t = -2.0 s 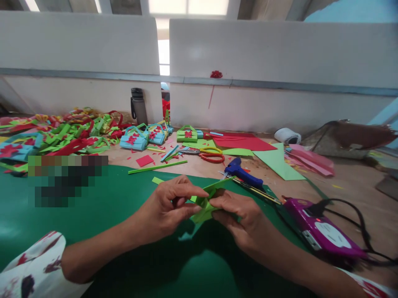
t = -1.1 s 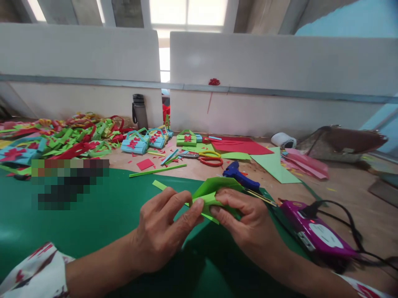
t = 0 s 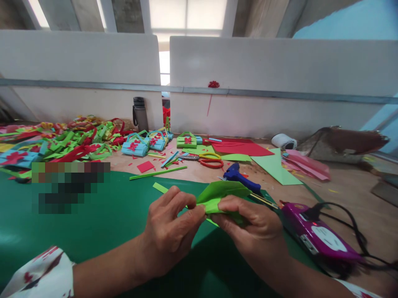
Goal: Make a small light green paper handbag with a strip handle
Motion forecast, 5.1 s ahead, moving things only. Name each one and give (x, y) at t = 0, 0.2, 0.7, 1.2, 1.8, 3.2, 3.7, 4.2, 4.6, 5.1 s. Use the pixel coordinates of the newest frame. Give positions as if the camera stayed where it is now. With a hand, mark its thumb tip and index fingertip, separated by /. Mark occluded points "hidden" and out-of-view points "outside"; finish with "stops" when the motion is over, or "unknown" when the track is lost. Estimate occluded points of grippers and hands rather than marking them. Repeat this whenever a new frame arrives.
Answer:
light green folded paper bag: (216, 197) (214, 199) (214, 201) (213, 204) (214, 201) (209, 204) (209, 206) (210, 205) (198, 204) (192, 202)
left hand: (197, 213)/(206, 213) (194, 215)/(206, 214) (191, 212)/(201, 214) (194, 216)/(201, 218) (194, 213)/(199, 215) (196, 202)/(196, 218) (198, 204)/(201, 218) (198, 209)/(210, 205) (200, 236)/(207, 191) (186, 221)/(197, 209)
right hand: (213, 213)/(215, 218) (218, 214)/(215, 206) (225, 219)/(214, 219) (229, 224)/(213, 224) (230, 220)/(217, 223) (215, 219)/(211, 225) (207, 220)/(206, 228) (218, 218)/(205, 226) (216, 226)/(202, 232) (198, 213)/(184, 208)

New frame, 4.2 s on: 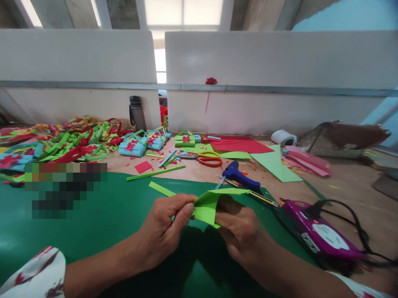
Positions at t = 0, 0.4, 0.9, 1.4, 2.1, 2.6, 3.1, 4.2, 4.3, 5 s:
light green folded paper bag: (208, 205) (196, 205) (189, 203) (189, 201) (183, 192) (184, 188) (183, 187) (191, 191) (194, 189) (169, 161)
light green paper strip: (166, 191) (166, 191) (166, 191) (166, 191) (166, 191) (166, 191) (166, 191) (166, 191) (166, 191) (181, 203)
left hand: (195, 210)/(207, 206) (197, 238)/(204, 191) (183, 222)/(194, 210) (178, 209)/(185, 197) (169, 191)/(173, 181) (171, 191)/(170, 173) (173, 194)/(173, 178) (173, 193)/(174, 177) (189, 208)/(195, 188) (177, 171)/(172, 170)
right hand: (216, 219)/(202, 228) (214, 226)/(200, 233) (195, 214)/(181, 209) (205, 207)/(200, 201) (212, 202)/(206, 195) (205, 204)/(213, 212) (208, 198)/(210, 201) (207, 199)/(210, 209) (206, 201)/(209, 211) (201, 221)/(209, 222)

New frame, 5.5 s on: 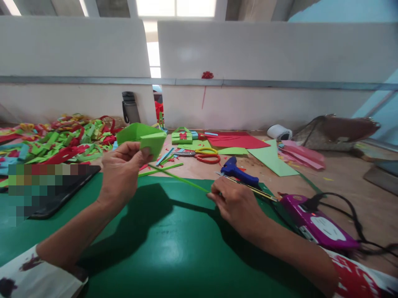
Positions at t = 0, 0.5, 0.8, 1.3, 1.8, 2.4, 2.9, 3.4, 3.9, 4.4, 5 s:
light green folded paper bag: (143, 140) (173, 166) (188, 177) (189, 178) (185, 173) (191, 181) (197, 161) (198, 152) (188, 149) (189, 149) (188, 146)
light green paper strip: (180, 179) (217, 158) (254, 168) (272, 168) (233, 164) (203, 173) (199, 150) (190, 136) (182, 132) (180, 132) (183, 124)
blue hot glue gun: (237, 172) (237, 172) (237, 172) (237, 172) (237, 172) (237, 172) (237, 172) (232, 167) (248, 145) (241, 172) (227, 179)
left hand: (153, 148)/(146, 148) (174, 166)/(167, 164) (188, 184)/(175, 179) (188, 194)/(191, 199) (197, 194)/(199, 193) (204, 202)/(203, 214) (206, 176)/(203, 183) (200, 149)/(200, 155) (190, 142)/(189, 147) (189, 141)/(186, 146) (192, 137)/(190, 144)
right hand: (211, 195)/(215, 200) (208, 188)/(209, 186) (214, 185)/(216, 191) (216, 185)/(214, 187) (211, 186)/(210, 200) (205, 211)/(222, 220) (217, 177)/(218, 182) (235, 174)/(235, 167) (243, 163)/(244, 162) (229, 178)/(226, 164) (229, 186)/(221, 171)

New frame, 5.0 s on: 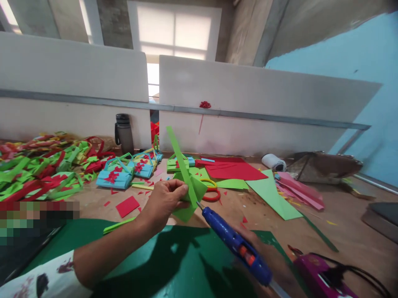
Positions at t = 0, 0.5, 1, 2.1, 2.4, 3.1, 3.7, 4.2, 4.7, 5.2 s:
light green folded paper bag: (188, 195) (192, 198) (192, 198) (193, 201) (193, 202) (188, 192) (201, 208) (200, 203) (203, 209) (202, 208)
light green paper strip: (183, 167) (183, 172) (185, 175) (187, 178) (188, 179) (179, 163) (196, 181) (208, 190) (281, 170) (278, 175)
blue hot glue gun: (235, 242) (230, 244) (228, 243) (229, 243) (228, 243) (227, 215) (242, 227) stops
left hand: (193, 185)/(190, 192) (193, 189)/(191, 194) (194, 191)/(192, 196) (196, 195)/(194, 200) (196, 196)/(195, 201) (187, 179)/(185, 180) (205, 203)/(201, 209) (213, 221)/(209, 228) (203, 214)/(195, 202) (200, 216)/(197, 210)
right hand: (237, 250)/(225, 225) (239, 259)/(223, 230) (239, 258)/(223, 229) (239, 257)/(223, 226) (240, 258)/(223, 226) (253, 224)/(234, 203) (223, 216)/(219, 226) (215, 228)/(217, 235) (243, 203)/(241, 207) (235, 208)/(229, 204)

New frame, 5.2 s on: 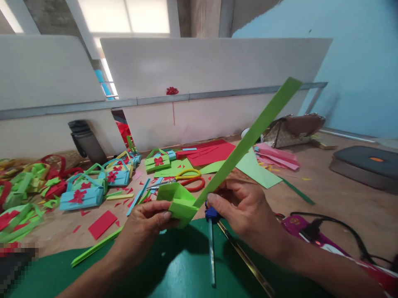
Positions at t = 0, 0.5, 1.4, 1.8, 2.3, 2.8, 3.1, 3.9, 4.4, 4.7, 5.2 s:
light green folded paper bag: (178, 204) (178, 202) (177, 203) (178, 202) (178, 202) (179, 202) (179, 202) (178, 208) (179, 218) (181, 234) (183, 252)
light green paper strip: (243, 147) (254, 138) (250, 137) (244, 138) (253, 132) (246, 136) (257, 137) (239, 152) (222, 158) (218, 157) (206, 164)
left hand: (176, 213)/(174, 206) (178, 217)/(176, 210) (179, 218)/(179, 211) (179, 218)/(180, 212) (179, 217)/(180, 212) (179, 219)/(180, 212) (180, 218)/(182, 213) (184, 214)/(186, 211) (187, 217)/(189, 220) (190, 220)/(192, 215) (191, 220)/(190, 225)
right hand: (207, 195)/(198, 194) (210, 198)/(205, 206) (207, 201)/(209, 212) (208, 201)/(206, 209) (208, 200)/(210, 212) (207, 202)/(210, 213) (206, 203)/(209, 214) (196, 204)/(194, 212) (196, 204)/(192, 211) (196, 202)/(192, 208) (194, 204)/(191, 215)

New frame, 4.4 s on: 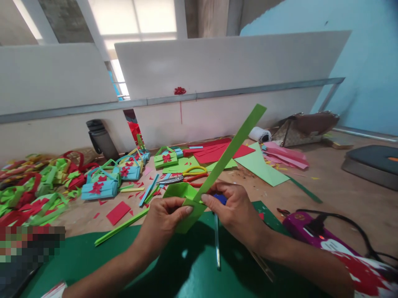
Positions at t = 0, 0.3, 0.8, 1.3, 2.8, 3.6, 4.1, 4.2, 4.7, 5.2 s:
light green folded paper bag: (188, 208) (190, 221) (192, 237) (192, 241) (192, 242) (192, 242) (191, 244) (190, 246) (189, 246) (190, 243)
light green paper strip: (228, 155) (225, 154) (214, 160) (213, 162) (206, 167) (215, 156) (265, 233) (242, 244) (201, 250) (201, 249)
left hand: (195, 208)/(197, 211) (198, 210)/(200, 207) (199, 210)/(197, 215) (201, 214)/(200, 218) (200, 215)/(196, 218) (199, 211)/(194, 220) (196, 207)/(193, 219) (195, 206)/(193, 219) (194, 207)/(194, 217) (193, 204)/(193, 211)
right hand: (204, 196)/(200, 202) (204, 194)/(200, 200) (202, 196)/(199, 206) (203, 199)/(203, 210) (198, 203)/(196, 212) (200, 204)/(195, 214) (199, 207)/(191, 212) (201, 207)/(191, 210) (200, 212)/(191, 206) (202, 214)/(191, 203)

